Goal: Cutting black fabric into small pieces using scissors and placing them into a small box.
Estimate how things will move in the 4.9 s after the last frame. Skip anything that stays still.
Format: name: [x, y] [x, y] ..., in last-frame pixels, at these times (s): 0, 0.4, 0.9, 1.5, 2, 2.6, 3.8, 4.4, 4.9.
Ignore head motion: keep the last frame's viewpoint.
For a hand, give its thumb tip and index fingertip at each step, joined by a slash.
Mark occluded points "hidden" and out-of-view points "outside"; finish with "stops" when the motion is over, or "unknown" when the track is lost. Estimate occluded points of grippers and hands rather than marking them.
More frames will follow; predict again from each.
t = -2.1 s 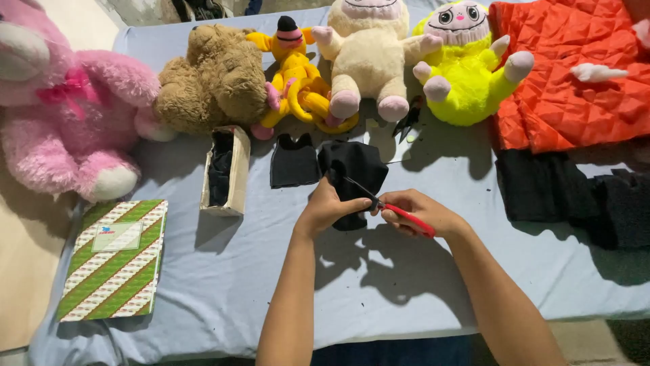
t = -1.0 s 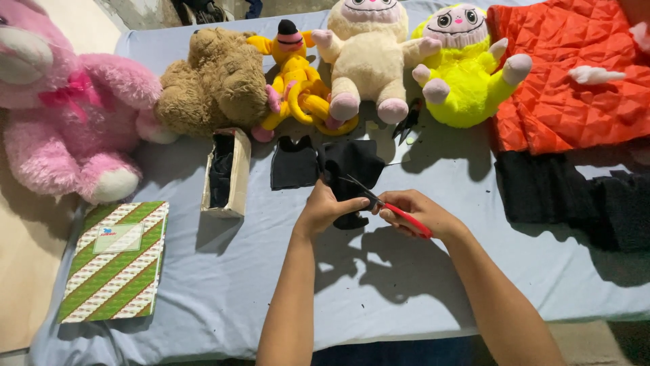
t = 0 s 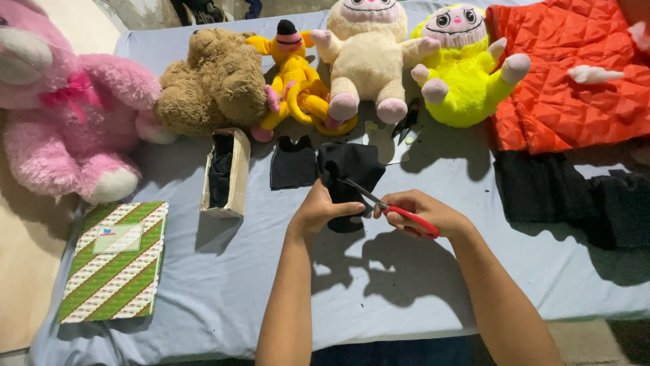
red-handled scissors: [389, 207] [421, 190] [436, 169] [426, 168] [436, 163] [424, 186] [390, 202] stops
black fabric piece: [349, 181] [342, 182] [379, 187] [376, 190] [373, 190] [358, 185] [350, 186] stops
left hand: [362, 208]/[359, 171] [360, 210]/[355, 195] [368, 181]/[367, 192] [352, 168]/[362, 155] [361, 181]/[368, 164] [358, 183]/[345, 145] [348, 190]/[336, 140] [361, 194]/[354, 151] [361, 195]/[352, 147]
right hand: [384, 216]/[386, 226] [417, 195]/[404, 202] [407, 167]/[419, 157] [399, 170]/[407, 159] [419, 166]/[418, 154] [428, 193]/[406, 180] [393, 206]/[371, 204] [386, 207]/[372, 197] [386, 207]/[372, 202]

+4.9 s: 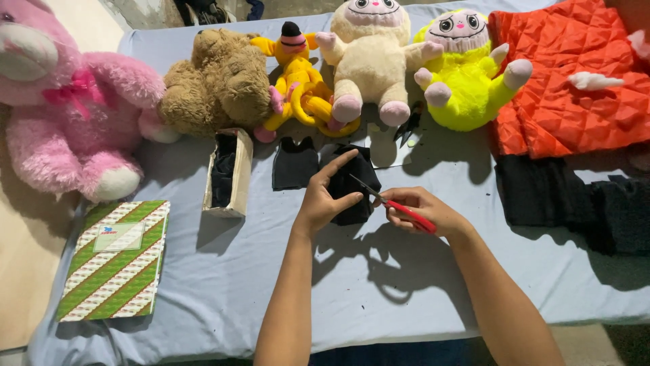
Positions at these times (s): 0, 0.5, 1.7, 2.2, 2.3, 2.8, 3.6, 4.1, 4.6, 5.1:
red-handled scissors: [391, 203] [390, 203] [389, 203] [388, 202] [392, 201] [394, 209] [418, 201] [405, 206] [394, 207] [393, 204]
left hand: [363, 196]/[355, 149] [361, 194]/[351, 147] [359, 194]/[347, 146] [358, 193]/[344, 144] [356, 192]/[342, 143] [362, 197]/[349, 146] [341, 173]/[350, 157] [365, 201]/[361, 157] [369, 206]/[364, 159] [372, 207]/[369, 161]
right hand: [388, 209]/[374, 203] [388, 209]/[375, 203] [390, 211]/[376, 202] [389, 211]/[376, 202] [389, 210]/[375, 206] [393, 213]/[377, 220] [427, 211]/[401, 198] [415, 218]/[390, 204] [397, 212]/[378, 198] [396, 209]/[380, 196]

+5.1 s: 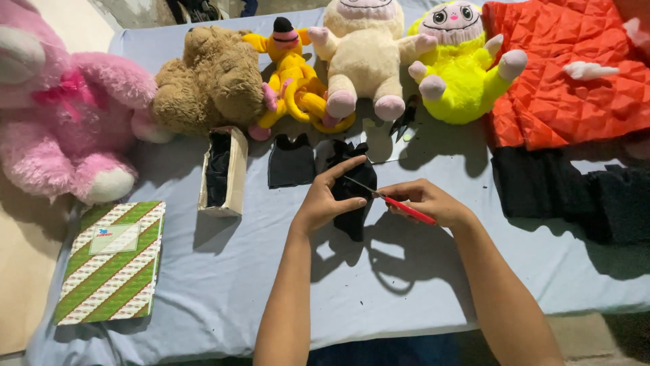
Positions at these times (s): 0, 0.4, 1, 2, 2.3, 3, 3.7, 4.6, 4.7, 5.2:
red-handled scissors: [389, 200] [388, 201] [386, 203] [396, 206] [400, 206] [392, 204] [393, 204] [405, 179] [401, 180] [402, 173]
black fabric piece: [351, 193] [351, 194] [350, 196] [346, 193] [349, 197] [352, 199] [359, 204] [359, 200] [363, 198] [365, 198]
left hand: [368, 203]/[364, 157] [366, 204]/[362, 156] [365, 208]/[358, 157] [357, 205]/[345, 147] [352, 191]/[353, 156] [360, 205]/[361, 162] [366, 219]/[372, 176] [371, 206]/[359, 149] [374, 206]/[362, 148] [368, 197]/[367, 166]
right hand: [392, 204]/[376, 192] [390, 208]/[374, 195] [391, 211]/[374, 199] [402, 214]/[377, 207] [404, 214]/[386, 217] [391, 217]/[374, 205] [393, 215]/[375, 205] [394, 192]/[387, 173] [382, 204]/[381, 179] [376, 187]/[380, 166]

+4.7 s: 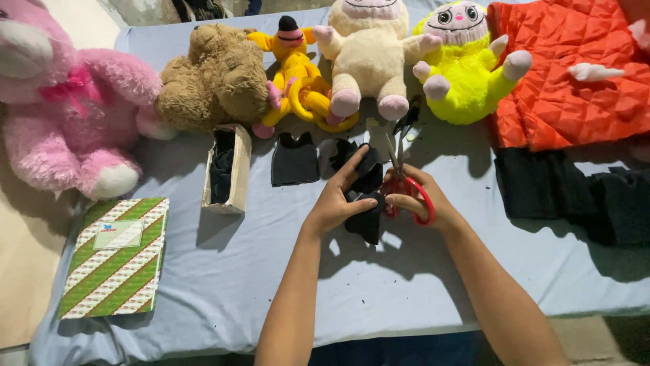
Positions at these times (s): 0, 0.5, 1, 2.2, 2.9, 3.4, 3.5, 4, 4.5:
red-handled scissors: [404, 180] [406, 172] [405, 167] [403, 164] [412, 164] [401, 167] [403, 166] [395, 170] [379, 198]
black fabric piece: [366, 197] [368, 197] [365, 189] [360, 191] [366, 187] [362, 183] [361, 183] [356, 175] [341, 167]
left hand: [377, 205]/[366, 147] [371, 196]/[371, 165] [358, 184]/[355, 156] [352, 183]/[357, 161] [356, 175]/[352, 169] [356, 188]/[364, 174] [351, 183]/[361, 169] [340, 172]/[344, 162] [321, 167]/[308, 145]
right hand: [385, 203]/[384, 178] [379, 186]/[384, 166] [384, 179]/[386, 161] [379, 173]/[385, 157] [382, 168]/[395, 154] [378, 172]/[389, 162] [378, 171]/[389, 160] [378, 175]/[377, 165] [369, 204]/[365, 208]

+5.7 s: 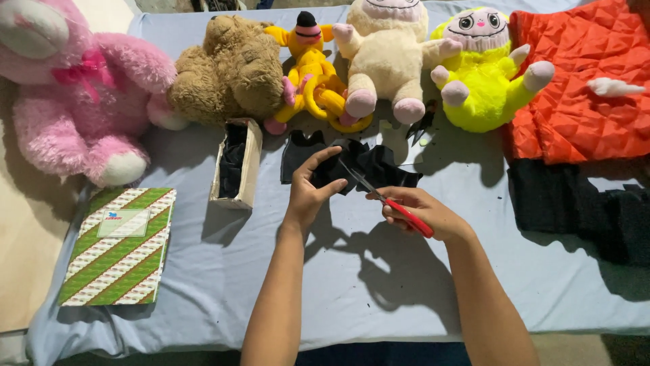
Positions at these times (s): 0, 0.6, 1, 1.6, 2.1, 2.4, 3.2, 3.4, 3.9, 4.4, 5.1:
right hand: [383, 209]/[369, 200] [380, 211]/[366, 197] [379, 211]/[366, 201] [377, 208]/[363, 204] [376, 209]/[362, 204] [377, 208]/[363, 205] [377, 209]/[364, 206] [378, 210]/[365, 206] [376, 212]/[365, 204] [376, 213]/[364, 201] [383, 206]/[367, 219]

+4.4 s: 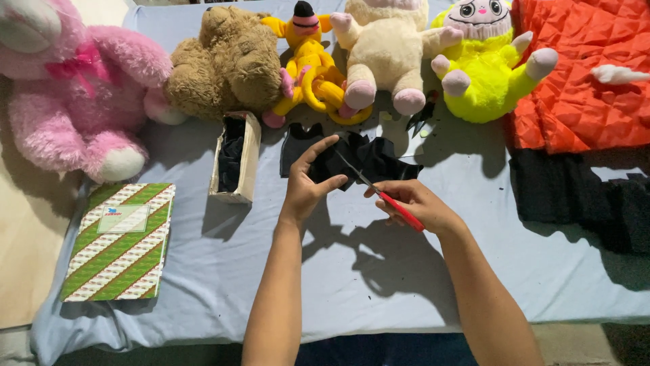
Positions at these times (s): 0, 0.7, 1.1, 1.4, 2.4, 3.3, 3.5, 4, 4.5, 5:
black fabric piece: [357, 162] [357, 162] [363, 165] [365, 166] [363, 166] [363, 167] [365, 167] [366, 169] stops
left hand: [349, 178]/[334, 136] [346, 175]/[331, 133] [354, 183]/[342, 138] [361, 187]/[348, 138] [358, 186]/[342, 134] [358, 187]/[342, 134] [360, 189]/[345, 134] [365, 194]/[347, 133] [363, 199]/[339, 128] [365, 201]/[341, 129]
right hand: [376, 206]/[364, 194] [383, 199]/[367, 212] [381, 196]/[364, 199] [372, 199]/[361, 195] [371, 199]/[358, 190] [372, 197]/[360, 196] [374, 194]/[360, 199] [373, 196]/[362, 197] stops

